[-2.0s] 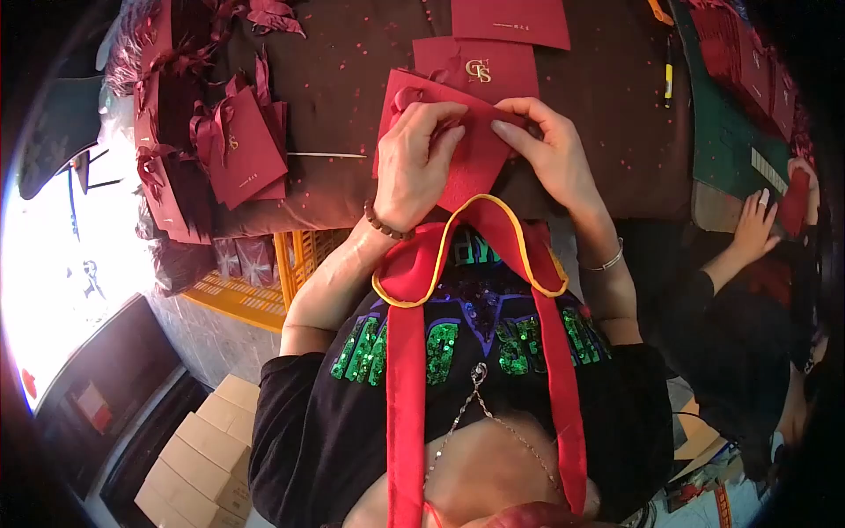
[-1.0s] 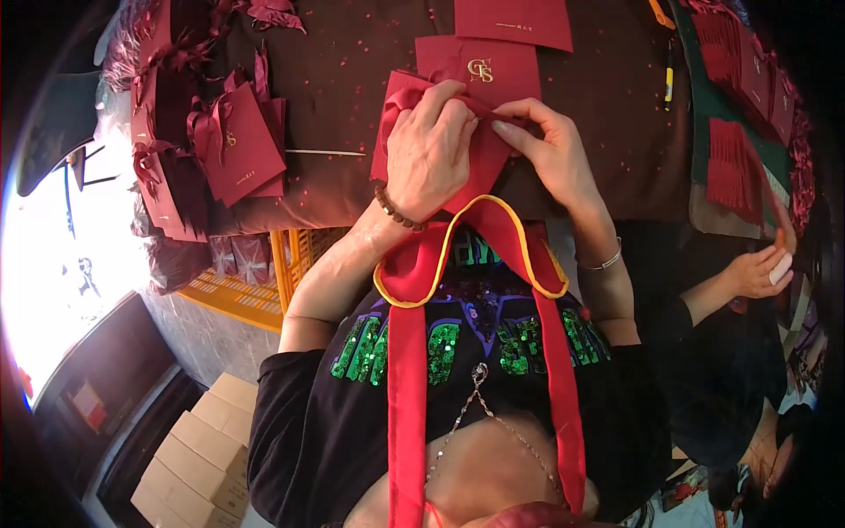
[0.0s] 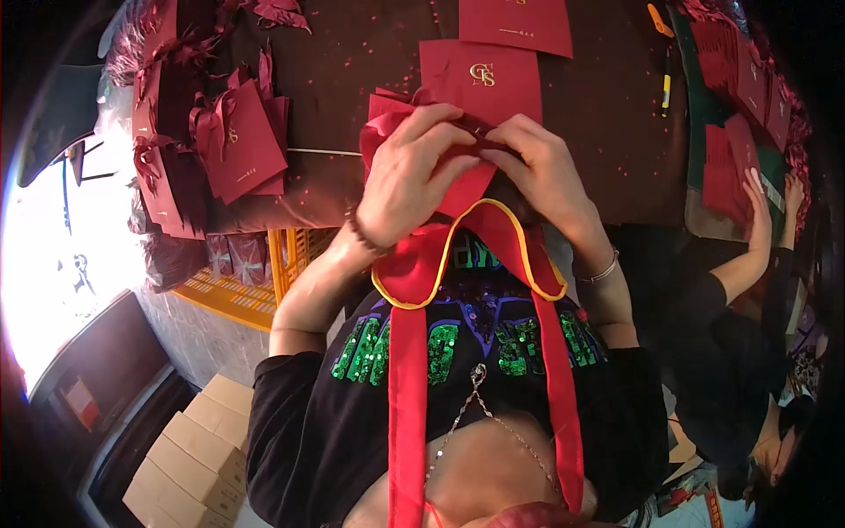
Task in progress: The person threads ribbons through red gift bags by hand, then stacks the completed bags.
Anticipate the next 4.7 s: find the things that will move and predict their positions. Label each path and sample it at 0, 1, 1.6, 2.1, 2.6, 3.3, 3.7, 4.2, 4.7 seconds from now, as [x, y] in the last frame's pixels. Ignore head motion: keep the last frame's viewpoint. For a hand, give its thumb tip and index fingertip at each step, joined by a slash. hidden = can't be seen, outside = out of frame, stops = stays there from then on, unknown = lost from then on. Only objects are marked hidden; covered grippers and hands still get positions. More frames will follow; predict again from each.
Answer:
red gift bag with gold logo: [446, 156] [429, 189] [413, 199] [426, 148] [507, 130] [483, 139] [480, 136] [480, 141] [478, 147]
red satin ribbon: [385, 125] [420, 197] [417, 208] [490, 79] [553, 37] [530, 58] [527, 49] [541, 64] [523, 66]
red satin ribbon: hidden hidden hidden hidden outside outside outside [330, 23] [312, 59]
left hand: [465, 158]/[468, 138] [457, 133]/[443, 127] [451, 105]/[449, 118] [374, 24]/[384, 7] [457, 95]/[452, 61] [381, 20]/[380, 14] [363, 42]/[369, 25] [365, 93]/[369, 81] [408, 22]/[400, 15]
right hand: [487, 155]/[490, 139] [475, 168]/[476, 151] [464, 175]/[462, 156] [496, 149]/[514, 121] [609, 110]/[593, 101] [510, 112]/[515, 90] [482, 116]/[493, 78] [490, 118]/[499, 90] [484, 120]/[497, 95]

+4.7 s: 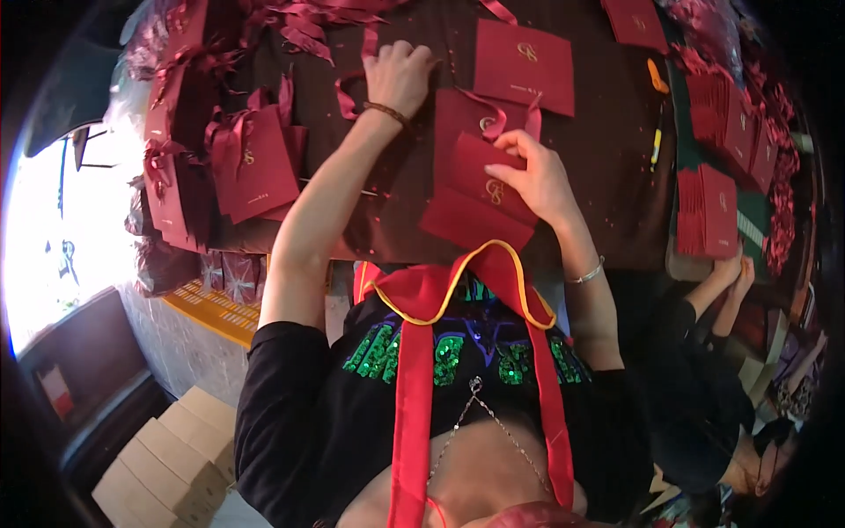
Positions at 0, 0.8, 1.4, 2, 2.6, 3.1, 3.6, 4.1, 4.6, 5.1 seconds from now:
red gift bag with gold logo: [483, 193] [486, 198] [477, 213] [472, 229] [458, 228] [452, 227] [457, 222] [473, 221] stops
red satin ribbon: [532, 120] [535, 128] [533, 144] [531, 159] [557, 170] [548, 161] [550, 174] [533, 183] [534, 181] [523, 175]
red satin ribbon: [349, 95] [411, 140] [547, 138] [560, 139] [480, 127] [404, 201] [393, 156] [398, 172] [454, 222] [501, 196]
left hand: [431, 64]/[424, 56] [472, 161]/[467, 155] [461, 163]/[464, 157] [452, 173]/[466, 166] [462, 194]/[466, 169] [459, 188]/[456, 183] [459, 182]/[457, 175] [458, 186]/[462, 149] [313, 228]/[325, 211] [477, 216]/[499, 190]
right hand: [492, 168]/[505, 146] [491, 171]/[495, 142] [479, 176]/[482, 154] [475, 192]/[472, 171] [473, 209]/[482, 191] [466, 212]/[470, 197] [475, 208]/[481, 186] [519, 222]/[528, 206] [518, 211]/[523, 199] [510, 205]/[516, 188]

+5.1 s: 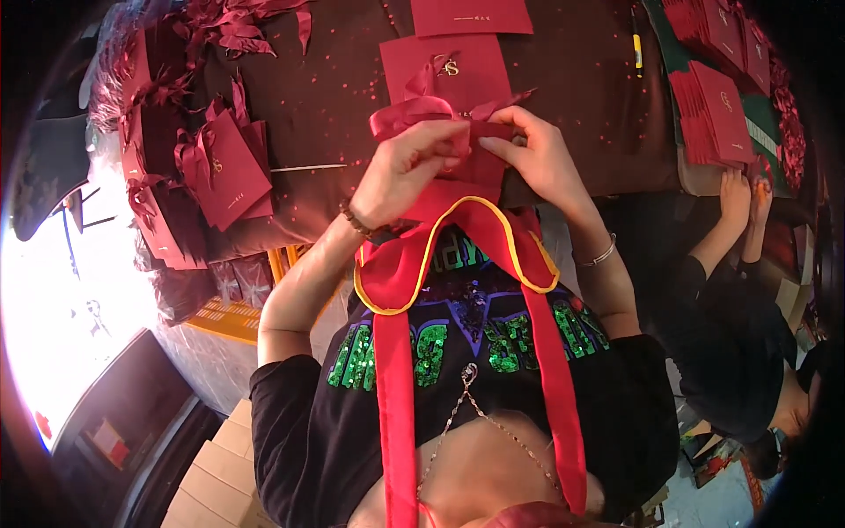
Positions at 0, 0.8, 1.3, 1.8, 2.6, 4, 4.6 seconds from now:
red gift bag with gold logo: [456, 169] [455, 169] [461, 171] [460, 170] [446, 170] [418, 168] [420, 172]
red satin ribbon: [491, 108] [488, 105] [489, 111] [494, 118] [489, 116] [446, 112] [450, 122]
red satin ribbon: [403, 115] [391, 119] [386, 119] [387, 122] [369, 146] [365, 149] [363, 152]
left hand: [448, 162]/[464, 129] [449, 150]/[452, 138] [454, 147]/[454, 142] [450, 155]/[451, 154] [427, 165]/[431, 154] [431, 158]/[430, 156] [440, 167]/[435, 160]
right hand: [485, 143]/[489, 124] [480, 142]/[483, 119] [481, 144]/[482, 130] [482, 146]/[481, 140] [471, 150]/[470, 131] [456, 148]/[445, 129] [468, 159]/[457, 139]

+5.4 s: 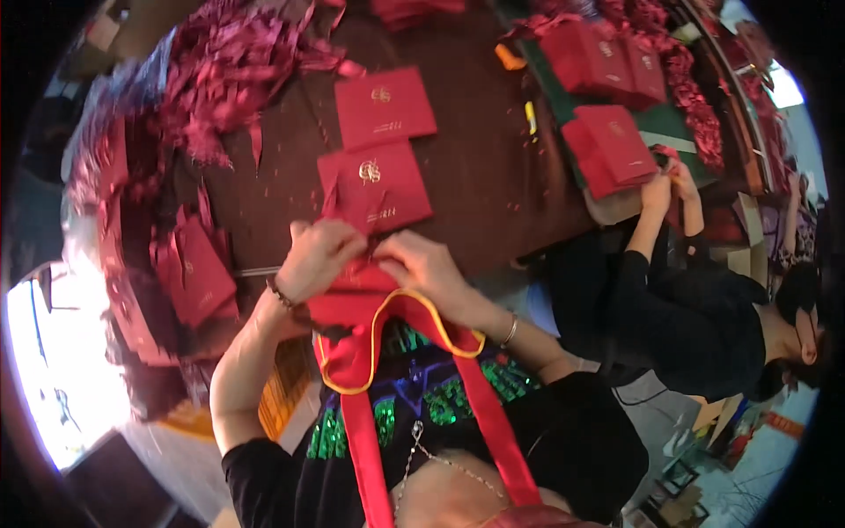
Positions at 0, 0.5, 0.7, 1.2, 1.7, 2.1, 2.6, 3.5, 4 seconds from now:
red gift bag with gold logo: [357, 290] [356, 285] [353, 284] [353, 280] [359, 284] [358, 285] [354, 289] [356, 275] [354, 240]
red satin ribbon: hidden hidden hidden hidden [378, 221] [393, 209] [356, 203] [372, 196] [341, 156]
red satin ribbon: [354, 268] [351, 283] [351, 274] [359, 274] [361, 279] [360, 275] [340, 262] [329, 218] [371, 192]
left hand: [361, 244]/[359, 247] [360, 243]/[356, 242] [356, 240]/[353, 243] [319, 183]/[325, 188] [352, 215]/[362, 206] [385, 219]/[378, 222] [349, 151]/[344, 166] [316, 171]/[314, 153] [302, 213]/[316, 206]
right hand: [385, 265]/[381, 253] [381, 262]/[381, 249] [371, 265]/[375, 253] [384, 265]/[388, 255] [396, 258]/[398, 243] [390, 270]/[389, 244] [388, 279]/[387, 245] [394, 276]/[389, 237] [405, 228]/[411, 187]

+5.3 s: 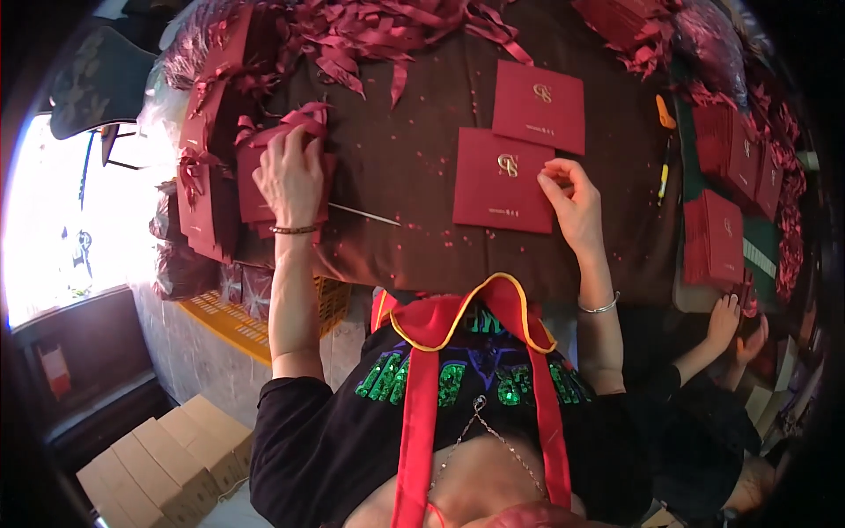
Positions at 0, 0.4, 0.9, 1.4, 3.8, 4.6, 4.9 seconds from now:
red gift bag with gold logo: [503, 180] [498, 184] [492, 197] [495, 214] [494, 236] [490, 254] [490, 258]
red satin ribbon: [399, 79] [398, 73] [378, 106] [442, 179] [395, 193] [456, 222] [450, 228]
left hand: [314, 141]/[301, 125] [402, 93]/[390, 85] [371, 185]/[389, 146] [434, 178]/[435, 167] [486, 192]/[479, 193] [481, 185]/[481, 181] [486, 193]/[484, 192]
right hand: [543, 176]/[545, 166] [519, 193]/[523, 171] [506, 180]/[519, 149] [510, 195]/[525, 166] [510, 209]/[509, 184] [507, 222]/[511, 207] [503, 221]/[506, 211]

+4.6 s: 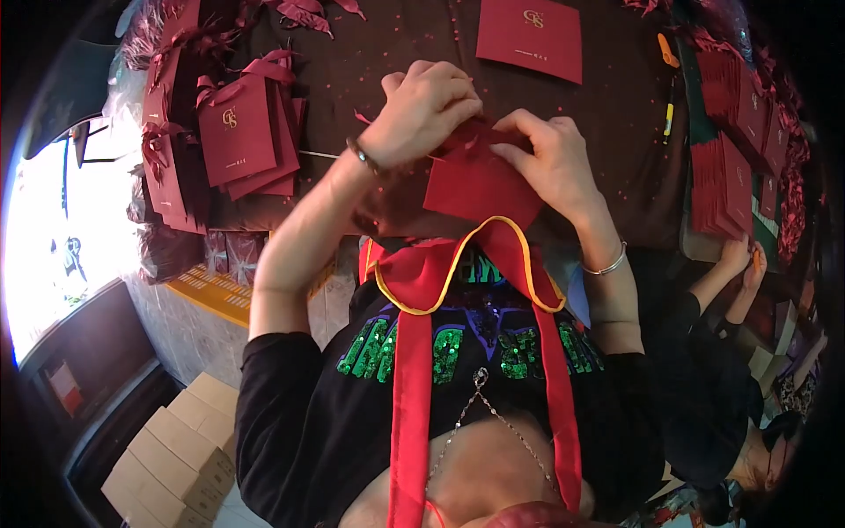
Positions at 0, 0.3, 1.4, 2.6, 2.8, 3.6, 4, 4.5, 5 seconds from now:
red gift bag with gold logo: [483, 174] [482, 176] [479, 182] [491, 159] [483, 158] [480, 159] [479, 159] [477, 155] [460, 190]
red satin ribbon: [442, 148] [437, 154] [399, 134] [390, 96] [419, 94] [410, 114] [412, 114] [410, 105] [422, 175]
left hand: [468, 109]/[468, 106] [475, 117]/[472, 117] [455, 138]/[450, 136] [306, 94]/[307, 76] [377, 75]/[361, 30] [492, 135]/[492, 124] [494, 135]/[494, 128] [497, 138]/[500, 129] [488, 136]/[477, 132]
right hand: [499, 148]/[503, 132] [494, 146]/[498, 136] [516, 167]/[521, 146] [539, 150]/[547, 138] [529, 150]/[537, 134] [512, 148]/[519, 130] [511, 148]/[517, 134] [512, 149]/[519, 140] [504, 166]/[508, 154]

